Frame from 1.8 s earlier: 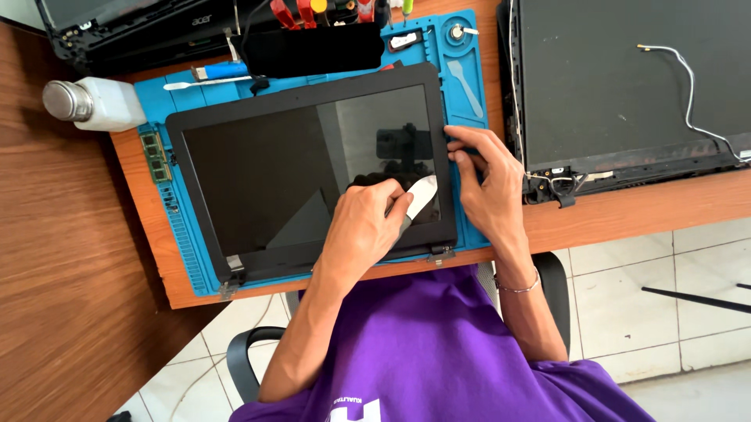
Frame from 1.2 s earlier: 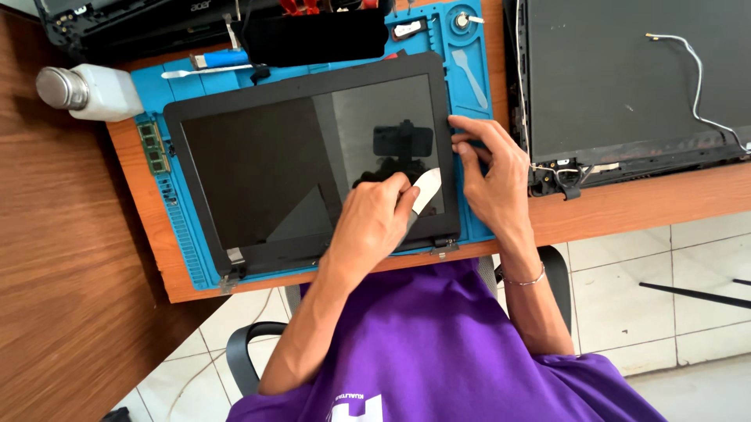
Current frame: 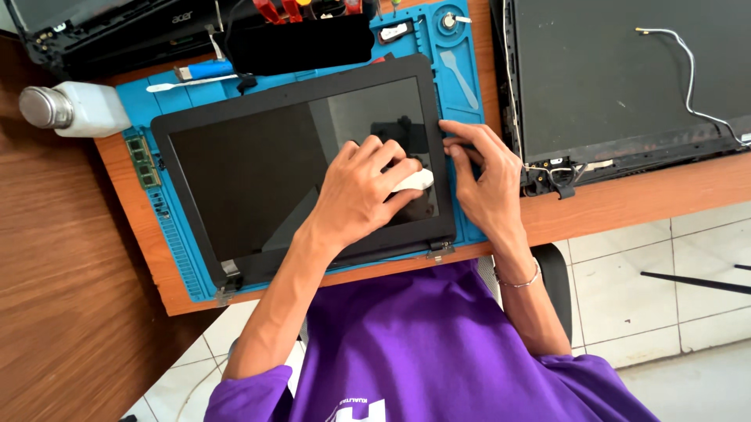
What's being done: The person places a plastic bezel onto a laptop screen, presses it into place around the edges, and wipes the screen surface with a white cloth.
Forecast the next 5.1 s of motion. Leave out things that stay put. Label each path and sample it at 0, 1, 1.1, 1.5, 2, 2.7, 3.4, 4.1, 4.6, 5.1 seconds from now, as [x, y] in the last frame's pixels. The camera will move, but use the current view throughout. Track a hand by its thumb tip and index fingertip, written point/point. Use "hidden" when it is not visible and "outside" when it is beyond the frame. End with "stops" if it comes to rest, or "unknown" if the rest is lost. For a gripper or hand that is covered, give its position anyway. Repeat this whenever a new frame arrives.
curved metal pry tool with black handle: [405, 183] [311, 131] [291, 129] [224, 119] [201, 84] [196, 85] [166, 93] stops
thin black plastic sheet: [302, 45] [302, 45] [302, 45] [302, 45] [311, 56] [333, 83] [338, 129] [341, 206] [338, 209] [323, 217]
left hand: [417, 193]/[414, 168] [324, 147]/[310, 118] [299, 143]/[287, 116] [224, 136]/[216, 109] [200, 100]/[191, 69] [210, 106]/[191, 78] [352, 147]/[341, 115] [312, 211]/[324, 208] [326, 215]/[332, 208] [321, 210]/[328, 213]
right hand: [455, 146]/[443, 122] [415, 148]/[421, 107] [407, 139]/[411, 96] [372, 78]/[376, 37] [375, 56]/[384, 49] [405, 81]/[407, 76] [390, 116]/[385, 104] [397, 244]/[390, 215] [392, 258]/[387, 221] [389, 260]/[384, 223]

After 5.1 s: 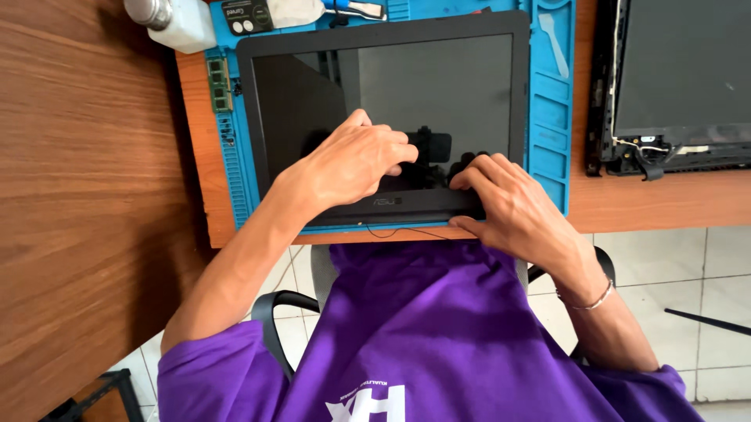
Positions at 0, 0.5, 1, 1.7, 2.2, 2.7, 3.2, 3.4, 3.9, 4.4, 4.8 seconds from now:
thin black plastic sheet: [387, 173] [370, 172] [349, 169] [330, 166] [295, 159] [297, 161] [308, 158] [311, 159] stops
ASUS laptop screen with black bezel: [384, 123] [389, 123] [390, 126] [398, 122] [399, 121] [397, 117] [385, 114] [386, 111] [383, 113] [386, 116] [384, 111]
left hand: [387, 167]/[394, 170] [378, 167]/[387, 174] [373, 165]/[382, 170] [367, 164]/[368, 171] [329, 163]/[337, 173] [342, 165]/[338, 168] [351, 161]/[348, 161] stops
right hand: [453, 225]/[457, 185] [429, 229]/[431, 189] [430, 228]/[429, 190] [434, 227]/[436, 189] [436, 225]/[436, 186] [434, 226]/[423, 181] [410, 220]/[412, 180] [411, 218]/[411, 179] [411, 217]/[409, 175] [412, 219]/[413, 180] [409, 220]/[404, 175]

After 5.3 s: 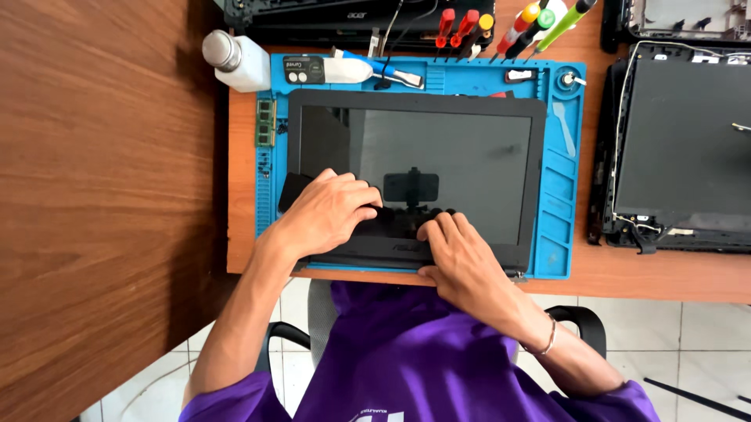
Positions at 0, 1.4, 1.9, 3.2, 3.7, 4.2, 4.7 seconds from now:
ASUS laptop screen with black bezel: [412, 178] [409, 177] [411, 176] [407, 158] stops
left hand: [372, 212]/[373, 207] [374, 215]/[370, 211] [370, 212]/[368, 209] [313, 202]/[304, 181] [311, 193]/[297, 170] [306, 186]/[304, 177] [307, 184]/[305, 176]
right hand: [423, 272]/[423, 237] [421, 273]/[418, 237] [415, 273]/[417, 237] [396, 207]/[385, 172] [398, 208]/[387, 177] [398, 209]/[386, 179] [394, 210]/[395, 195]

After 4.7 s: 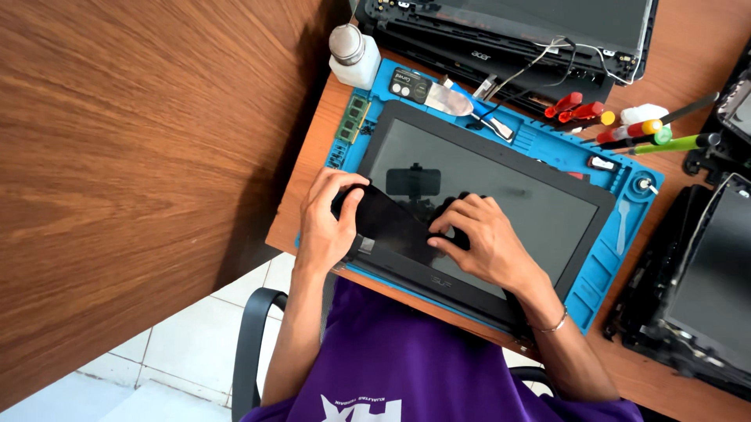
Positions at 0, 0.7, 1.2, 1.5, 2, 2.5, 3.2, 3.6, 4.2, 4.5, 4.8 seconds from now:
thin black plastic sheet: [390, 223] [388, 222] [394, 220] [398, 223] [392, 222] [392, 222] [392, 222] [410, 222] [389, 208] stops
left hand: [359, 190]/[361, 182] [360, 189]/[362, 181] [374, 184]/[375, 172] [391, 209]/[403, 190] [371, 176]/[367, 147] [356, 170]/[354, 148] [362, 164]/[355, 140] [405, 224]/[424, 202] [405, 223]/[422, 213] [405, 237]/[421, 225] [406, 274]/[419, 247]
right hand: [428, 244]/[434, 232] [430, 242]/[437, 236] [434, 246]/[439, 241] [433, 242]/[437, 237] [518, 233]/[540, 205] [547, 251]/[584, 224] [554, 242]/[583, 215] [460, 277]/[473, 242] [433, 290]/[443, 257] stops

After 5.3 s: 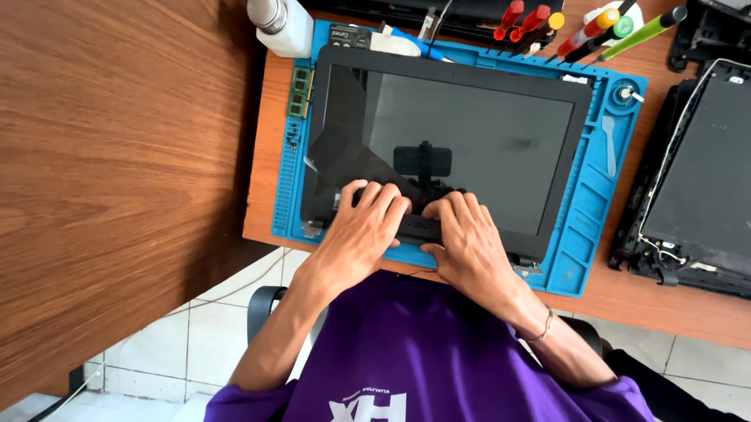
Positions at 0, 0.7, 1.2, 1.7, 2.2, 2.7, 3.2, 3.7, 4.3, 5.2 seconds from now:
left hand: [395, 237]/[401, 208] [380, 232]/[405, 205] [376, 229]/[402, 207] [388, 236]/[403, 212] [372, 229]/[393, 211] [377, 227]/[393, 212] [371, 236]/[390, 214] [366, 224]/[387, 209] [367, 231]/[379, 213] [367, 224]/[376, 208]
right hand: [427, 249]/[429, 213] [423, 247]/[423, 209] [425, 251]/[423, 211] [420, 250]/[424, 216] [418, 251]/[424, 217] [414, 251]/[418, 214] [414, 251]/[420, 215] [410, 254]/[414, 211] stops

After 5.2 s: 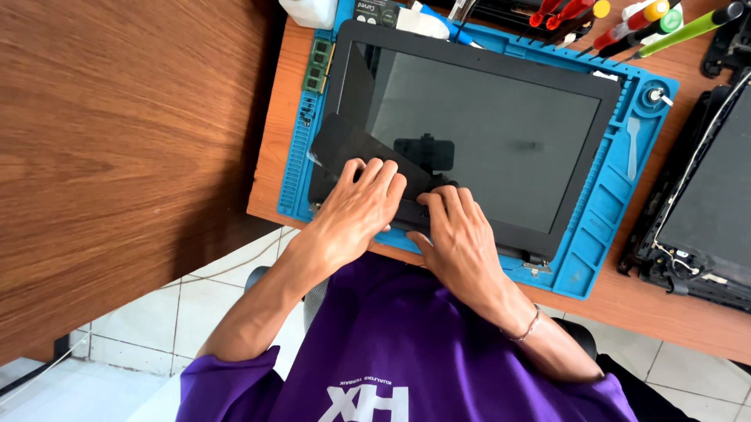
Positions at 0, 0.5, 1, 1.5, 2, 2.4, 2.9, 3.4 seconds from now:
thin black plastic sheet: [366, 157] [368, 160] [378, 174] [374, 170] [374, 168] [372, 167] [354, 167] [354, 167]
ASUS laptop screen with black bezel: [462, 136] [463, 143] [465, 143] [464, 145] [457, 143] [451, 141] [438, 145] [432, 146]
left hand: [374, 208]/[385, 192] [385, 217]/[391, 199] [369, 179]/[377, 159] [359, 163]/[369, 145] [374, 180]/[385, 149] [382, 171]/[380, 149] [319, 134]/[310, 108] [311, 129]/[307, 117]
right hand: [413, 238]/[422, 198] [410, 239]/[423, 202] [409, 239]/[421, 203] [403, 236]/[414, 197] [403, 235]/[412, 197] [409, 237]/[419, 202] [535, 197]/[584, 164] [530, 208]/[581, 170]

